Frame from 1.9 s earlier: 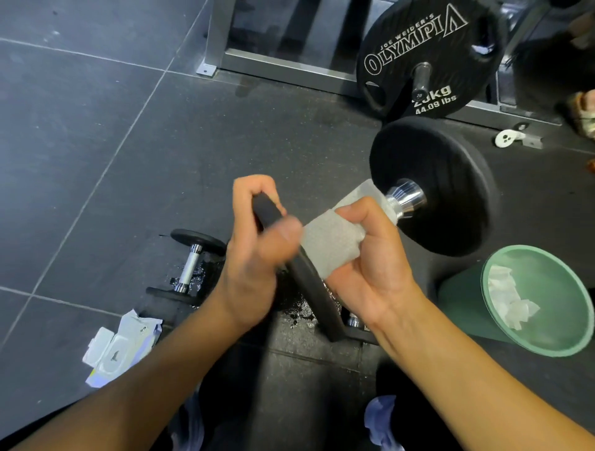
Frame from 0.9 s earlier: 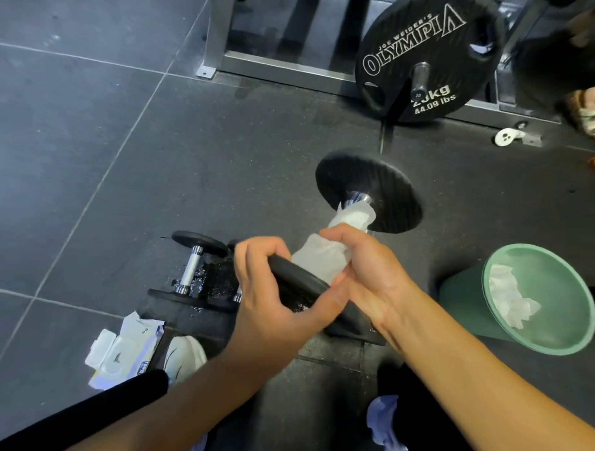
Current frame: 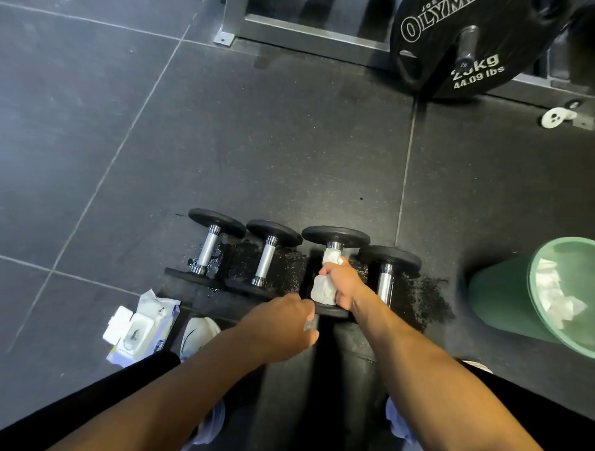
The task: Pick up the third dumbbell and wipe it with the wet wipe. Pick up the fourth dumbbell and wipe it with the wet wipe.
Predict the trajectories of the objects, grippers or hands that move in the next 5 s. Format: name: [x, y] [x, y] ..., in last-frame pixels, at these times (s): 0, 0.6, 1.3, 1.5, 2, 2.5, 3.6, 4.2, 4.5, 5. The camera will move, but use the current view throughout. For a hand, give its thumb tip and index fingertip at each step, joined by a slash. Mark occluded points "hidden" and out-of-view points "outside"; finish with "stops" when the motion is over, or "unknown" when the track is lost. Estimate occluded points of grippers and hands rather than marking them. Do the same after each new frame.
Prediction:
black dumbbell with chrome handle: [330, 272] [320, 272] [318, 275] [341, 280] stops
black dumbbell with chrome handle: [385, 286] [385, 286] [385, 286] [385, 286] [385, 286] [385, 286] [398, 294] [426, 328] [400, 332] [387, 333]
white wet wipe: [326, 282] [318, 282] [324, 281] [338, 279] [418, 297] [431, 305] [449, 303] [403, 351] [379, 347] [367, 350]
left hand: [315, 330]/[309, 318] [307, 330]/[301, 315] [299, 335]/[292, 317] [301, 335]/[296, 316] [320, 337]/[307, 347] [384, 311]/[382, 333] [403, 324]/[398, 322] [403, 365]/[391, 341] [366, 385]/[376, 353] [364, 327]/[388, 241]
right hand: [321, 277]/[323, 262] [317, 279]/[320, 269] [330, 277]/[321, 273] [344, 279]/[336, 271] [428, 302]/[418, 293] [439, 312]/[429, 300] [459, 307]/[445, 295] [419, 377]/[402, 312] [400, 398]/[385, 315] [343, 317]/[343, 314]

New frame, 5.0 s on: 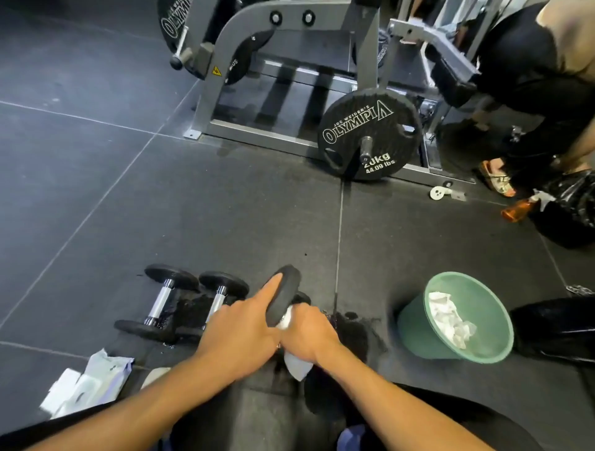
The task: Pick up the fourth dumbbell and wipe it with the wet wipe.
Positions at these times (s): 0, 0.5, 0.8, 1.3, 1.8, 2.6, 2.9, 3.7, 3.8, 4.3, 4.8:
black dumbbell with chrome handle: [307, 337] [295, 318] [331, 283] [331, 256] [342, 260] [336, 258] [334, 260] [337, 254] [336, 258] [337, 262] [323, 258]
white wet wipe: [295, 353] [291, 309] [325, 270] [330, 242] [345, 252] [339, 249] [333, 255] [332, 252] [328, 255] [334, 266] [315, 255]
left hand: [281, 318]/[292, 261] [253, 261]/[269, 222] [252, 268]/[287, 308] [278, 273]/[266, 252] [296, 288]/[271, 255] [287, 269]/[274, 257] [338, 332]/[319, 295] [269, 231]/[268, 238] [311, 272]/[299, 256] [260, 230]/[253, 252] [267, 234]/[259, 240]
right hand: [276, 329]/[277, 329] [277, 282]/[281, 281] [323, 254]/[334, 255] [328, 217]/[341, 223] [342, 228]/[360, 242] [332, 225]/[349, 234] [329, 235]/[345, 247] [330, 232]/[342, 245] [329, 236]/[341, 248] [327, 244]/[343, 255] [317, 235]/[320, 248]

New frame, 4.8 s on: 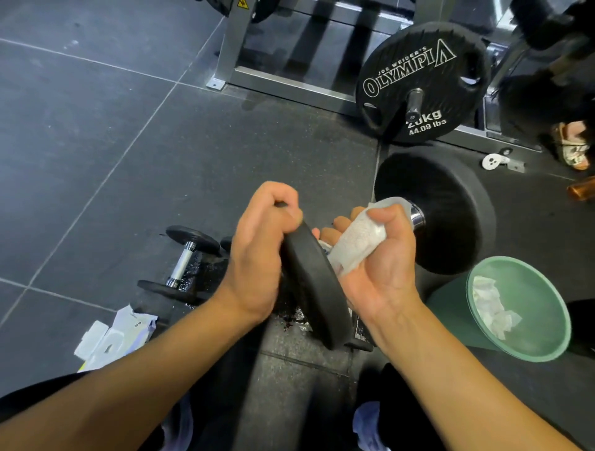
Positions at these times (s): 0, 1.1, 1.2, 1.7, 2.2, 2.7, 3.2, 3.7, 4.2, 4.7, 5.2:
black dumbbell with chrome handle: [367, 239] [367, 233] [370, 233] [371, 244] [380, 235] [381, 242] [373, 239] [367, 242] [368, 246] [368, 243] [382, 243]
white wet wipe: [360, 237] [356, 235] [356, 235] [362, 245] [368, 234] [368, 240] [368, 241] [355, 244] [361, 249] [359, 242] [376, 252]
left hand: [302, 208]/[290, 215] [277, 185]/[292, 215] [323, 238]/[314, 227] [277, 189]/[285, 221] [273, 181]/[295, 212] [317, 214]/[317, 232] [311, 272]/[324, 290] [334, 226]/[320, 248] [281, 233]/[327, 264] [345, 266]/[327, 273] [298, 233]/[346, 272]
right hand: [364, 210]/[368, 229] [355, 213]/[368, 222] [356, 211]/[367, 226] [357, 224]/[376, 236] [363, 215]/[381, 226] [363, 223]/[381, 234] [362, 223]/[381, 232] [350, 224]/[366, 232] [352, 233]/[372, 238] [350, 222]/[368, 235] [367, 228]/[393, 236]

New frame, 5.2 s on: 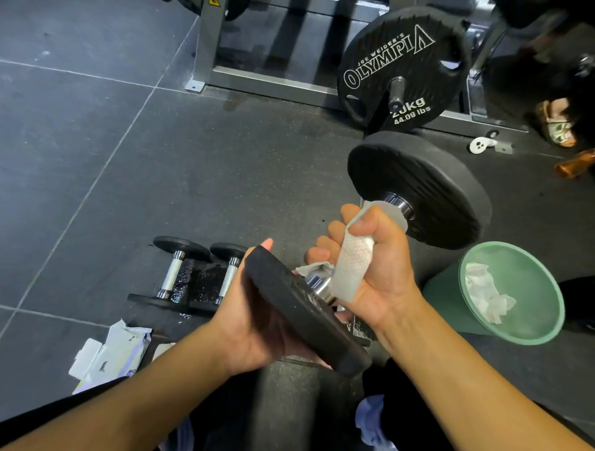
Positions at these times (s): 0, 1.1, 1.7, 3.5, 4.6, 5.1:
black dumbbell with chrome handle: [361, 245] [356, 245] [363, 258] [360, 247] [339, 243] [340, 241]
white wet wipe: [355, 256] [353, 242] [365, 251] [354, 245] [337, 245] [343, 239]
left hand: [277, 240]/[327, 277] [268, 241]/[297, 254] [288, 246]/[307, 269] [336, 287]/[315, 264] [253, 244]/[259, 265] [240, 217]/[270, 217]
right hand: [344, 231]/[371, 238] [347, 209]/[367, 219] [362, 217]/[379, 228] [351, 218]/[368, 234] [331, 211]/[354, 224] [337, 213]/[361, 225]

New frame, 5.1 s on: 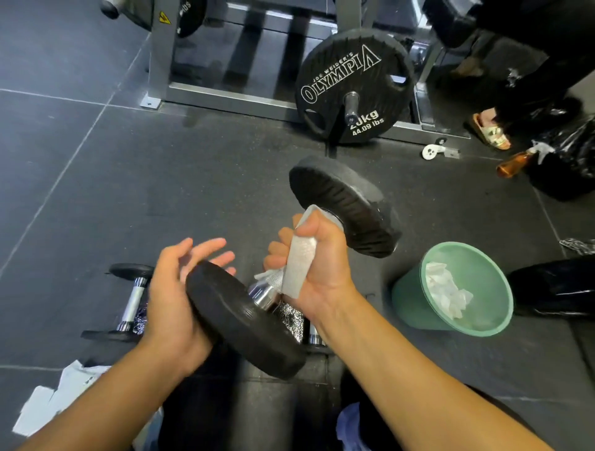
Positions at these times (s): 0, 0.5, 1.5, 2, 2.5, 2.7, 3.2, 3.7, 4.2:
black dumbbell with chrome handle: [297, 260] [296, 250] [292, 255] [289, 268] [279, 264] [286, 251] [312, 265] [315, 274] [311, 247]
white wet wipe: [299, 259] [295, 249] [290, 254] [295, 270] [283, 255] [298, 242] [311, 261] [312, 267] [289, 272]
left hand: [194, 244]/[227, 241] [219, 258]/[212, 267] [305, 341]/[273, 320] unknown
right hand: [292, 233]/[316, 244] [289, 221]/[311, 233] [286, 223]/[301, 240] [273, 236]/[300, 240] [274, 220]/[293, 228] [293, 214]/[305, 216] [297, 231]/[303, 234] [309, 236]/[318, 242] [272, 250]/[290, 234]

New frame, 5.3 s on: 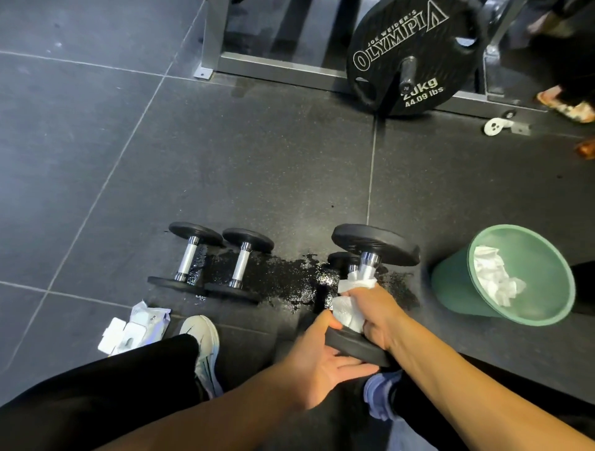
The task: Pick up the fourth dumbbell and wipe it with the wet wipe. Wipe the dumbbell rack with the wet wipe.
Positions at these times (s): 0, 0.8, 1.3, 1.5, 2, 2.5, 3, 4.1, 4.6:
black dumbbell with chrome handle: [351, 276] [359, 282] [353, 284] [326, 277] [296, 275] [295, 277] [295, 276] [294, 318] [294, 318]
black dumbbell with chrome handle: [361, 296] [413, 302] [410, 304] [401, 298] [366, 292] [350, 296] [351, 292] [362, 335] [362, 335]
white wet wipe: [348, 307] [408, 315] [403, 316] [394, 309] [358, 300] [342, 302] [342, 295] [327, 352] [327, 311]
left hand: [350, 326]/[368, 334] [351, 295]/[337, 307] [353, 295]/[347, 293] [327, 287]/[321, 283] [298, 283]/[294, 280] [300, 282]/[294, 279] [301, 285]/[288, 277] [295, 323]/[314, 317] [285, 302]/[310, 277]
right hand: [342, 299]/[349, 287] [400, 311]/[402, 298] [394, 308]/[394, 297] [388, 305]/[389, 295] [355, 297]/[352, 287] [340, 297]/[342, 290] [351, 286]/[346, 289] [368, 341]/[348, 321] [375, 298]/[348, 293]

